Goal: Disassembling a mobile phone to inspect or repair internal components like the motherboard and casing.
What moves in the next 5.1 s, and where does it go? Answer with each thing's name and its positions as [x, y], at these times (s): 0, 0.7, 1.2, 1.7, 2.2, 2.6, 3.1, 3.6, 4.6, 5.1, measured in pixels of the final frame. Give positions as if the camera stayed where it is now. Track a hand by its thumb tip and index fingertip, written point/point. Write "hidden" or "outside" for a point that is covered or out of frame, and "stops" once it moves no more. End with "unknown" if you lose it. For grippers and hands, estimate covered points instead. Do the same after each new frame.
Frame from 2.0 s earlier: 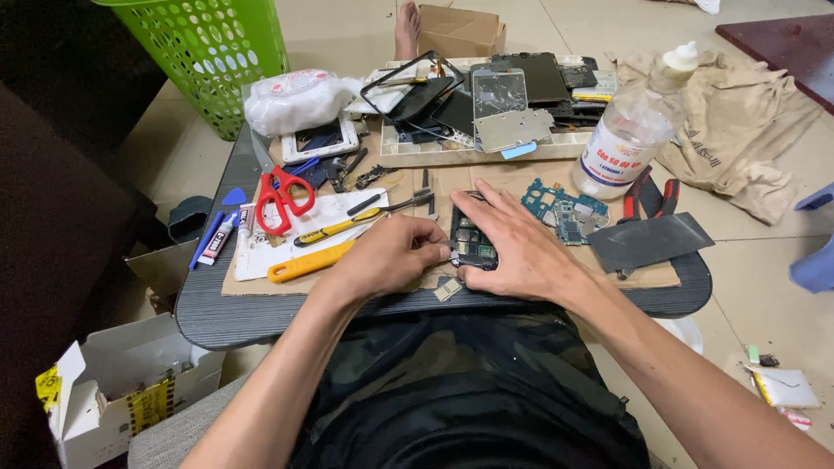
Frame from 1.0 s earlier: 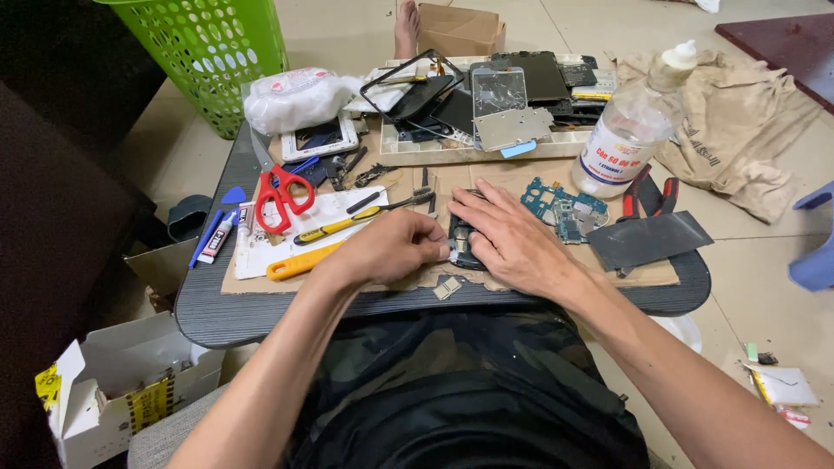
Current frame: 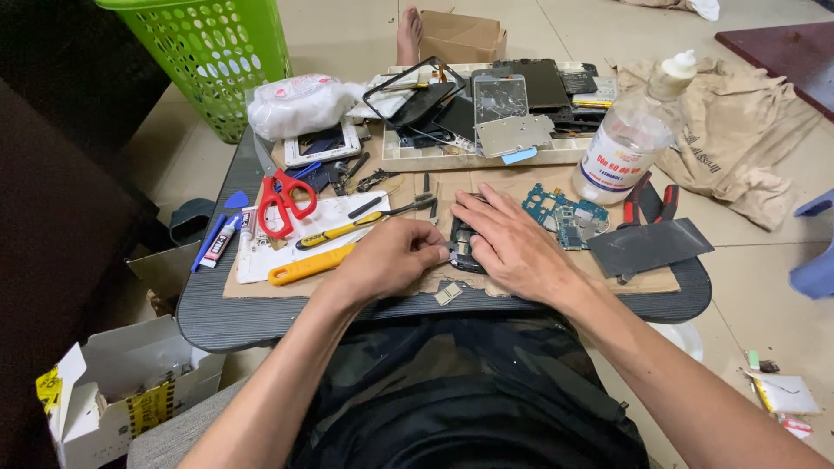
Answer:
black opened mobile phone: [468, 241] [468, 241] [468, 241] [468, 241] [467, 241] [467, 241] [473, 242] [466, 239] [467, 211] [477, 227]
small thin metal pry blade: [451, 251] [452, 252] [451, 251] [451, 252] [452, 254] [445, 239] [436, 225] [427, 224] [409, 206] [434, 188]
left hand: [440, 258]/[441, 262] [439, 258]/[440, 265] [438, 255]/[439, 262] [437, 258]/[438, 266] [442, 261]/[443, 267] [437, 247]/[436, 248] [431, 236]/[431, 235] [424, 230]/[426, 232] [407, 214]/[411, 215] [430, 189]/[436, 193]
right hand: [479, 239]/[453, 207] [479, 240]/[453, 208] [480, 240]/[454, 208] [479, 239]/[453, 207] [481, 239]/[453, 208] [475, 249]/[453, 210] [457, 260]/[460, 224] [435, 257]/[454, 220] [474, 167]/[468, 171] [498, 159]/[448, 193]

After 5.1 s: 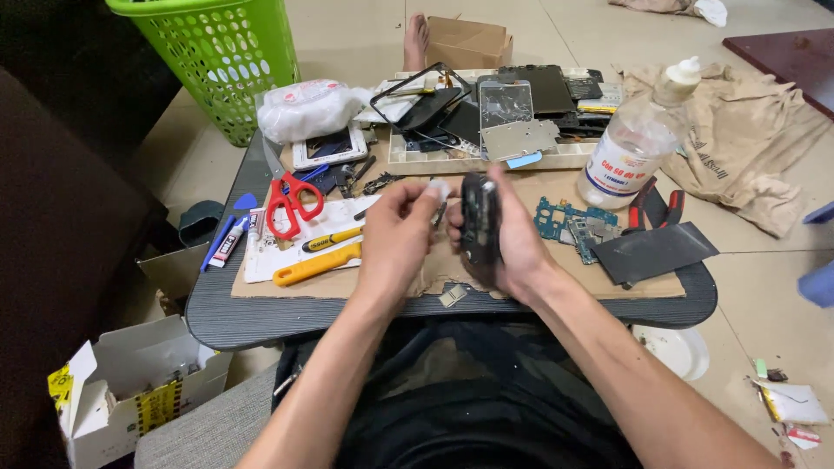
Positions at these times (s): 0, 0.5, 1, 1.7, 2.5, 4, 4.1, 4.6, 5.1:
black opened mobile phone: [480, 228] [494, 240] stops
small thin metal pry blade: [438, 189] [484, 192] [480, 192] [483, 195] [495, 204] [477, 192] [477, 190] [479, 195] [485, 197]
left hand: [434, 190]/[439, 194] [477, 195]/[484, 204] [475, 193]/[482, 205] [473, 195]/[481, 210] [490, 205]/[492, 221] [471, 192]/[478, 204] [469, 192]/[478, 205] [475, 194]/[477, 207] [477, 198]/[485, 212]
right hand: [501, 160]/[451, 194] [500, 181]/[454, 207] [504, 170]/[476, 228] [502, 166]/[474, 224] [504, 164]/[476, 223] [501, 177]/[447, 192] [501, 182]/[448, 197] [500, 175]/[450, 200] [504, 173]/[462, 213]

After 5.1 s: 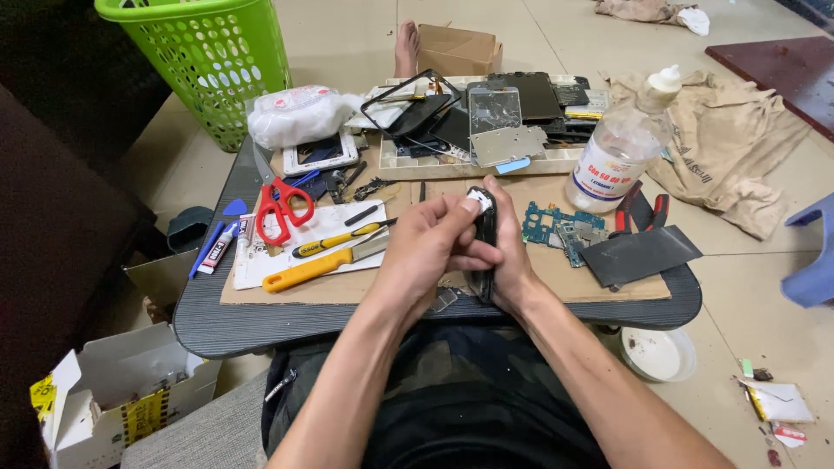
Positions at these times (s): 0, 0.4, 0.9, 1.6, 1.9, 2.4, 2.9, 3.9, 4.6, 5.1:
small thin metal pry blade: [477, 201] [471, 196] [473, 198] [467, 192] [468, 192] [467, 191] [473, 194] [466, 193] [470, 197] [462, 192]
left hand: [468, 202]/[477, 216] [469, 195]/[477, 205] [467, 199]/[474, 212] [460, 194]/[469, 201] [463, 196]/[472, 205] [462, 195]/[471, 204] [466, 197]/[475, 205] [464, 195]/[471, 204] [464, 201]/[469, 212] [459, 194]/[465, 203]
right hand: [495, 177]/[455, 217] [492, 174]/[460, 226] [493, 175]/[458, 231] [489, 171]/[461, 235] [490, 170]/[463, 235] [488, 169]/[459, 232] [493, 170]/[470, 231] [488, 173]/[462, 227] [491, 177]/[437, 218] [486, 172]/[455, 233]

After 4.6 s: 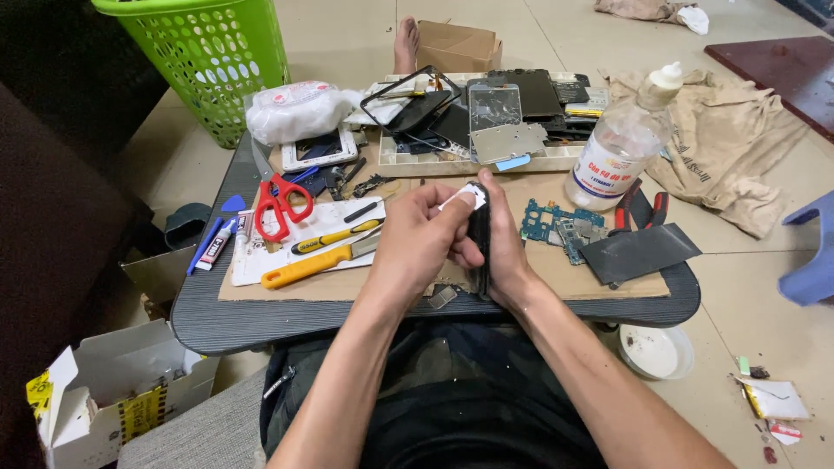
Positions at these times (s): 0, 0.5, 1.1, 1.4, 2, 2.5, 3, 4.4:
left hand: [465, 197]/[470, 209] [460, 190]/[465, 200] [466, 196]/[471, 207] [470, 204]/[475, 213] [459, 193]/[466, 198] [465, 194]/[471, 198] [457, 188]/[465, 191] [465, 195]/[472, 202]
right hand: [492, 174]/[437, 215] [487, 168]/[455, 229] [490, 175]/[441, 222] [490, 173]/[432, 215] [488, 177]/[436, 208] [490, 178]/[440, 189] [488, 175]/[439, 213] [487, 176]/[442, 207]

